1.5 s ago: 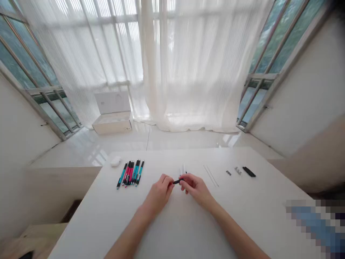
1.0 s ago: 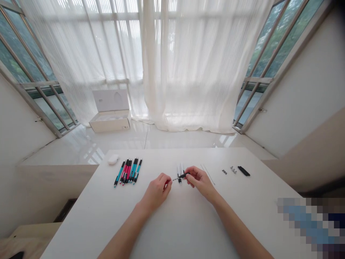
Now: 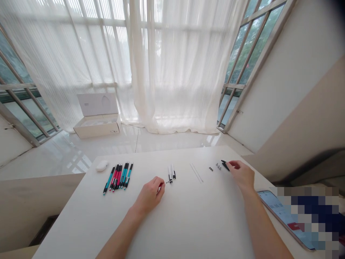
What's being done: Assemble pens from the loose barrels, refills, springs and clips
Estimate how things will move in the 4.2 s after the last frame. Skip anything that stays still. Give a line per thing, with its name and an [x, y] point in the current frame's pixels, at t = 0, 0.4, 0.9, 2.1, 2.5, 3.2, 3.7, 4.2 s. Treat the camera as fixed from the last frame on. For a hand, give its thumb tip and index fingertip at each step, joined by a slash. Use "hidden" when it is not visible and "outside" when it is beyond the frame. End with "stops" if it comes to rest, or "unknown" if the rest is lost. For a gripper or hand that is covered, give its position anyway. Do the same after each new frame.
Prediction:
small pen spring: hidden hidden hidden [174, 174] [173, 173] [180, 167] [187, 167] [193, 166]
right hand: [227, 164]/[229, 165] [225, 168]/[226, 169] [220, 160]/[219, 161] [175, 174]/[175, 175] [174, 176]/[173, 177] [180, 170]/[178, 171] [172, 178]/[172, 180] [194, 164]/[193, 168]

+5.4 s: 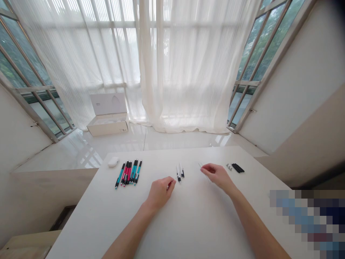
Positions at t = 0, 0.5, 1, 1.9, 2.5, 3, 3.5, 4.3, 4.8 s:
red pen barrel: [169, 186] [171, 188] [172, 186] [173, 182] [168, 178] [167, 178] [163, 182] stops
smartphone in pink case: [306, 222] [306, 222] [306, 222] [306, 222] [306, 222] [306, 222] [313, 226] [328, 236] [315, 227]
thin white pen refill: hidden [187, 172] [199, 170] [194, 170] [195, 171] [202, 172] stops
left hand: [175, 183]/[174, 187] [178, 186]/[178, 190] [173, 184]/[178, 181] [174, 185]/[177, 184] [167, 181]/[171, 179] [165, 184]/[170, 175] [191, 191]/[196, 181] [288, 202]/[258, 187] [272, 190]/[259, 197]
right hand: [202, 170]/[202, 172] [188, 171]/[186, 175] [200, 171]/[200, 173] [193, 172]/[192, 174] [194, 172]/[193, 174] [264, 203]/[276, 189] unknown

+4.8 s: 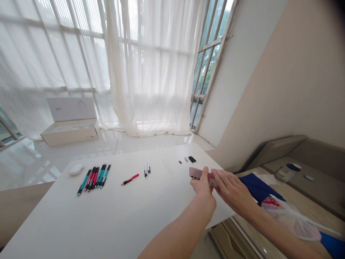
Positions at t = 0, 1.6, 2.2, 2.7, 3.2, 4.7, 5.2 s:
red pen barrel: [130, 179] [133, 175] [141, 172] [141, 173] [140, 170] stops
teal pen barrel: [105, 176] [105, 176] [105, 176] [105, 176] [105, 176] [134, 176] [135, 178]
left hand: [204, 167]/[200, 175] [133, 177]/[133, 179] [136, 178]/[138, 179] [138, 181]/[136, 180] [141, 178]/[138, 182] [133, 178]/[135, 178] [137, 177]/[137, 178]
right hand: [220, 183]/[210, 172] [189, 175]/[193, 164] [147, 166]/[148, 167] [146, 166]/[146, 169] [151, 165]/[152, 165] [144, 168]/[146, 172] [143, 170]/[145, 180]

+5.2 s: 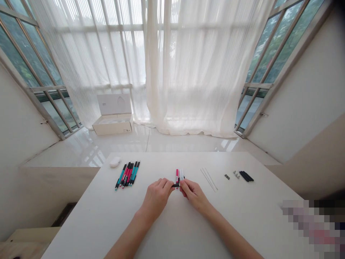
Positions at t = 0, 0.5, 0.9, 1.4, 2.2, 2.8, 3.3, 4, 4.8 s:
silver pen tip: hidden [179, 187] [178, 188] [191, 178] [240, 177] [240, 180] stops
left hand: [173, 188]/[172, 189] [171, 189]/[174, 187] [173, 193]/[173, 190] [169, 189]/[174, 187] [171, 189]/[176, 186] [177, 194]/[177, 195] [177, 194]/[178, 193] stops
right hand: [181, 182]/[182, 194] [179, 189]/[177, 191] [179, 189]/[178, 189] [193, 180]/[190, 179] [240, 181]/[240, 181] [182, 192]/[183, 199] [182, 191]/[182, 194] [182, 189]/[182, 194] [186, 188]/[185, 189]

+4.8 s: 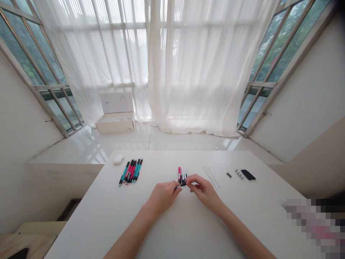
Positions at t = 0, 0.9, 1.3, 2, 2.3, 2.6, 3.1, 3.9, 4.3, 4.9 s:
black pen grip: [184, 184] [202, 174] [249, 174] stops
small pen spring: hidden hidden hidden hidden hidden hidden [184, 189] [218, 169] [228, 175] [228, 177]
left hand: [180, 189]/[179, 190] [177, 187]/[177, 188] [177, 189]/[178, 189] [177, 190]/[178, 190] [177, 190]/[178, 191] [177, 190]/[178, 191] [179, 190]/[178, 192] [179, 190]/[178, 192] [178, 190]/[180, 189] [182, 192]/[177, 196]
right hand: [189, 185]/[187, 187] [204, 176]/[204, 174] [251, 174]/[253, 175] [245, 176]/[249, 179] [248, 174]/[255, 176] [247, 175]/[252, 177] [257, 169]/[259, 170] [219, 171]/[219, 171] [229, 176]/[230, 178] [188, 191]/[187, 194]

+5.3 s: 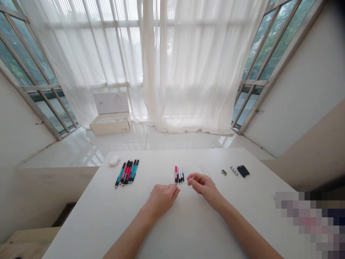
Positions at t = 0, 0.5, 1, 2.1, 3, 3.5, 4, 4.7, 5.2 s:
teal pen barrel: [172, 188] [171, 183] [174, 181] [179, 176] [167, 174] stops
teal pen with black grip: [134, 171] [134, 171] [134, 171] [134, 171] [134, 171] [136, 167] [145, 172] [170, 182] [171, 184]
thin white pen refill: [188, 180] [214, 169] [209, 172] stops
left hand: [178, 191]/[176, 194] [171, 185]/[177, 180] [173, 185]/[178, 181] [175, 187]/[171, 192] [169, 183]/[168, 182] [143, 175]/[141, 172] [141, 178]/[147, 171] [170, 186]/[171, 182] [171, 186]/[171, 185]
right hand: [188, 181]/[187, 182] [212, 167]/[212, 170] [211, 172]/[209, 173] [189, 176]/[187, 178] [177, 180]/[174, 174] [179, 178]/[175, 173] [180, 178]/[176, 177] [179, 175]/[178, 177] [178, 176]/[183, 188]

